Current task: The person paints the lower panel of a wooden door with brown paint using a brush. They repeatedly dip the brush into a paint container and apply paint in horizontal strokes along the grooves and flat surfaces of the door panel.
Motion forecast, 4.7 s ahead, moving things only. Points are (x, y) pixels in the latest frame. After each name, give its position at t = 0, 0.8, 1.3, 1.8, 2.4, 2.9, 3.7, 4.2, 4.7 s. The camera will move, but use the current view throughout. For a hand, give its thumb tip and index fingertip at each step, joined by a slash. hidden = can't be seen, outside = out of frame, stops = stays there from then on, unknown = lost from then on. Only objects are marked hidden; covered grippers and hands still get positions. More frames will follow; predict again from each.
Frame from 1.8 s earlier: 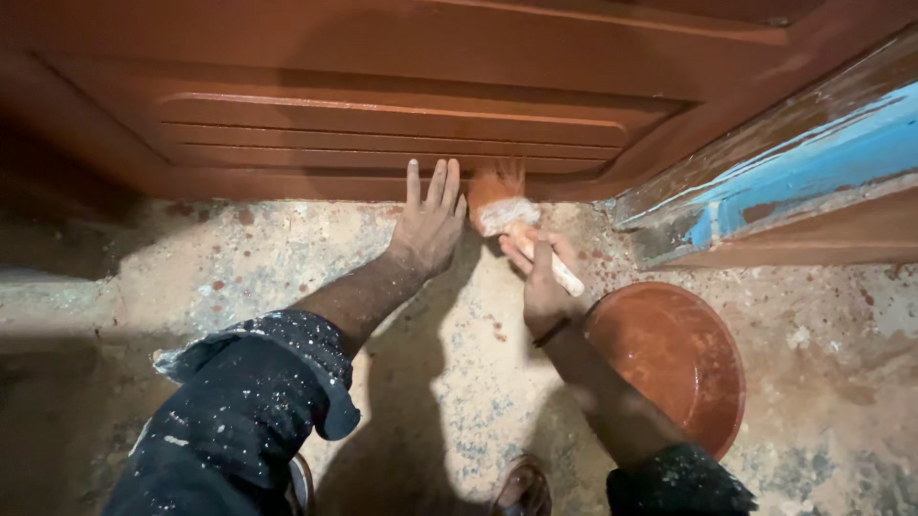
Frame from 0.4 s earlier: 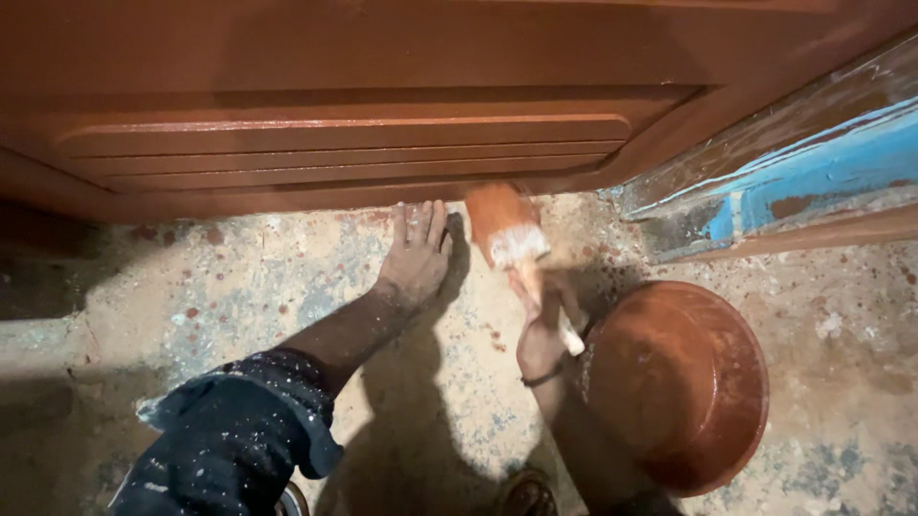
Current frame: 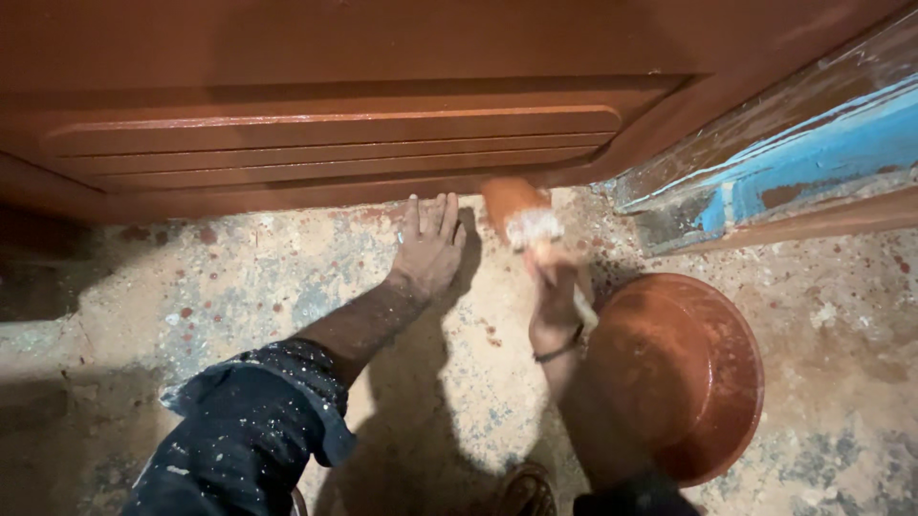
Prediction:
wide paintbrush with pale handle: (535, 231) (556, 235) (532, 224) (519, 199) (512, 237) (503, 236) (496, 239) (498, 215) (483, 205)
left hand: (450, 250)/(456, 219) (471, 260)/(476, 228) (477, 256)/(477, 226) (461, 258)/(465, 228) (447, 266)/(448, 236) (447, 257)/(450, 228) (440, 250)/(442, 219) (436, 260)/(441, 224) (433, 254)/(433, 222)
right hand: (570, 253)/(558, 244) (596, 263)/(601, 255) (565, 236)/(547, 225) (557, 229)/(542, 218) (541, 250)/(527, 238) (530, 246)/(516, 234) (527, 249)/(509, 237) (526, 233)/(514, 225) (519, 246)/(500, 223)

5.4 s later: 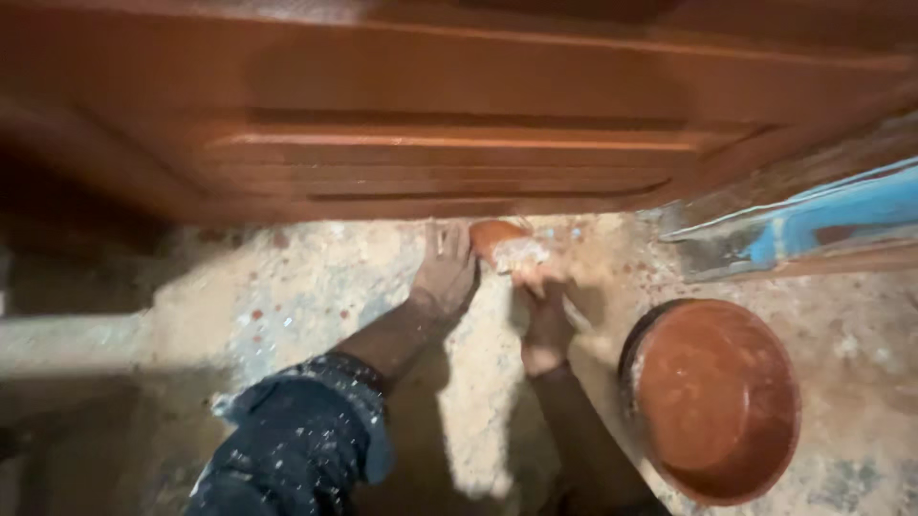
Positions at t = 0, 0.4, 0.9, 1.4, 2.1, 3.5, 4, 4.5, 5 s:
wide paintbrush with pale handle: (521, 257) (506, 268) (500, 229) (501, 224) (479, 236) (490, 215) (505, 211) (504, 214) (495, 220)
left hand: (471, 272)/(469, 241) (459, 275)/(459, 238) (451, 284)/(450, 248) (444, 295)/(446, 253) (435, 286)/(433, 241) (428, 267)/(429, 236) (433, 260)/(430, 224) (426, 252)/(427, 220) (432, 247)/(433, 213)
right hand: (544, 264)/(534, 264) (547, 286)/(538, 267) (533, 254)/(523, 245) (513, 264)/(515, 255) (510, 258)/(499, 247) (525, 271)/(515, 256) (538, 273)/(530, 260) (542, 272)/(530, 258) (531, 265)/(519, 253)

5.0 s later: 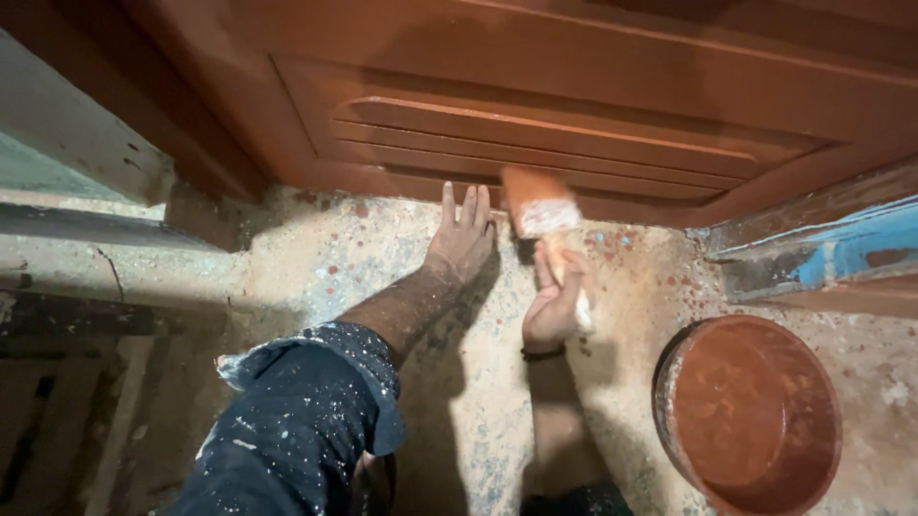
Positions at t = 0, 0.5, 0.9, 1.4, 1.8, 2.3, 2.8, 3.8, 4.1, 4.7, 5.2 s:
wide paintbrush with pale handle: (548, 221) (526, 225) (512, 235) (507, 232) (498, 236) (490, 221) (499, 217) (526, 218) (519, 239) (521, 229) (518, 245)
left hand: (484, 241)/(489, 211) (477, 247)/(483, 212) (470, 251)/(469, 225) (475, 248)/(473, 221) (464, 254)/(464, 228) (455, 259)/(452, 228) (455, 257)/(454, 227) (468, 251)/(472, 220) stops
right hand: (578, 266)/(567, 255) (551, 249)/(546, 239) (538, 260)/(531, 250) (531, 258)/(526, 247) (525, 260)/(520, 250) (521, 252)/(513, 242) (532, 257)/(524, 245) (556, 265)/(547, 252) (544, 271)/(537, 260) (551, 256)/(544, 244) (545, 263)/(535, 253)

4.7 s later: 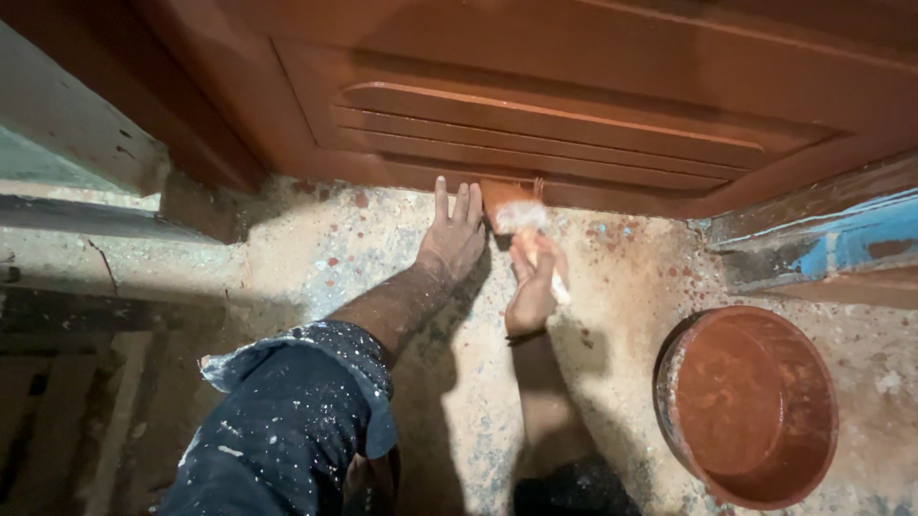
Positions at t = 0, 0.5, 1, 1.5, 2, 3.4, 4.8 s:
wide paintbrush with pale handle: (522, 219) (518, 236) (528, 225) (542, 206) (554, 196) (524, 213) (523, 210)
right hand: (553, 247)/(545, 235) (545, 254)/(536, 244) (556, 259)/(546, 246) (564, 256)/(556, 242) (573, 258)/(565, 242) (551, 249)/(542, 237) (532, 249)/(537, 246)

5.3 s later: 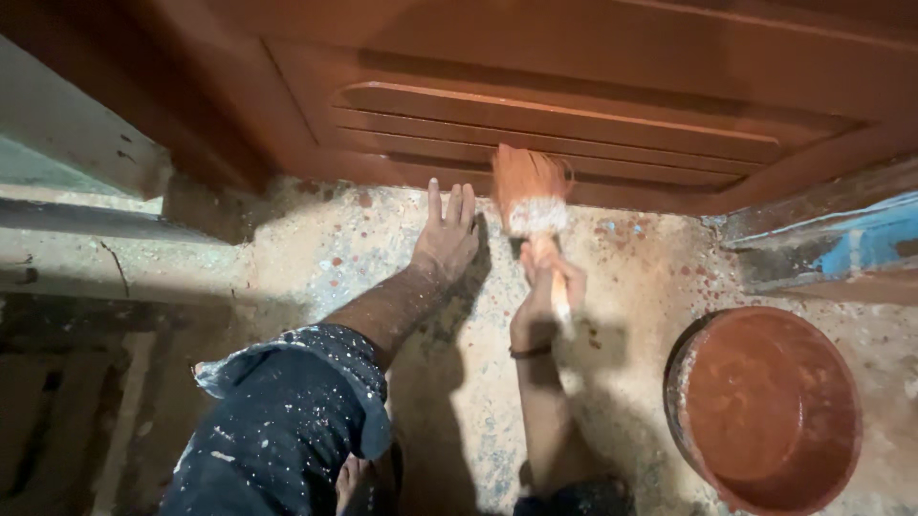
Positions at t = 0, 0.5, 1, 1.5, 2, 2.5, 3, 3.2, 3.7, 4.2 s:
wide paintbrush with pale handle: (538, 218) (524, 233) (535, 249) (540, 229) (554, 217) (559, 202) (529, 208) (535, 208) (524, 217) (560, 204)
left hand: (469, 242)/(469, 212) (476, 250)/(479, 216) (488, 266)/(487, 229) (481, 259)/(484, 230) (487, 258)/(492, 228) (489, 247)/(499, 214) (476, 247)/(478, 219) stops
right hand: (546, 263)/(554, 258) (535, 267)/(538, 265) (547, 263)/(548, 258) (555, 251)/(556, 246) (567, 256)/(571, 247) (571, 254)/(575, 245) (545, 245)/(547, 238) (548, 260)/(551, 253) (538, 261)/(539, 254) (566, 266)/(573, 257)

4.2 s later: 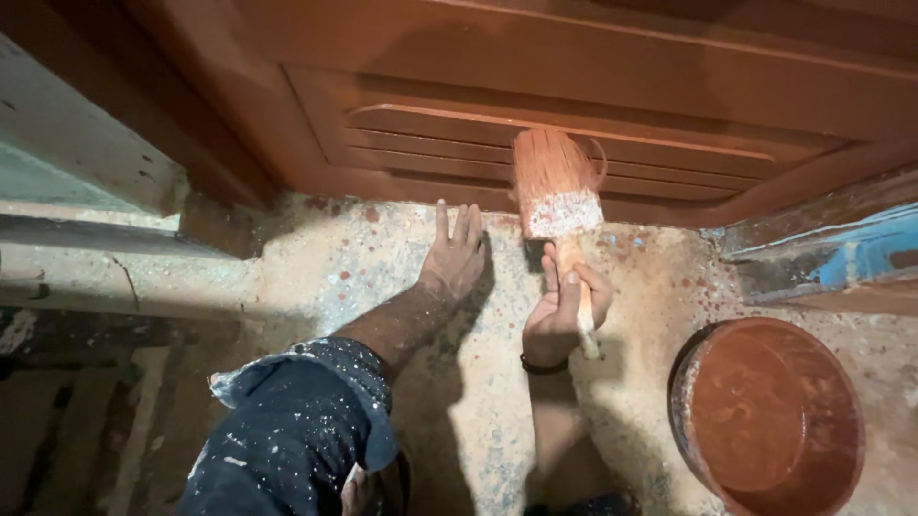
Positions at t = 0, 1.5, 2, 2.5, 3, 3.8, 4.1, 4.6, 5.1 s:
wide paintbrush with pale handle: (562, 218) (552, 219) (542, 227) (541, 233) (550, 234) (623, 159) (639, 151) (640, 160) (666, 154)
left hand: (475, 258)/(478, 229) (489, 242)/(493, 209) (485, 239)/(493, 205) (494, 235)/(493, 204) (498, 240)/(502, 208) (525, 232)/(525, 203) (538, 228)/(533, 199) (536, 226)/(529, 197) (544, 228)/(540, 199)
right hand: (569, 278)/(576, 269) (572, 250)/(574, 244) (562, 253)/(562, 245) (562, 255)/(563, 247) (571, 257)/(573, 250) (633, 179)/(645, 182) (650, 156)/(669, 160) (646, 171)/(662, 175) (683, 149)/(698, 161)

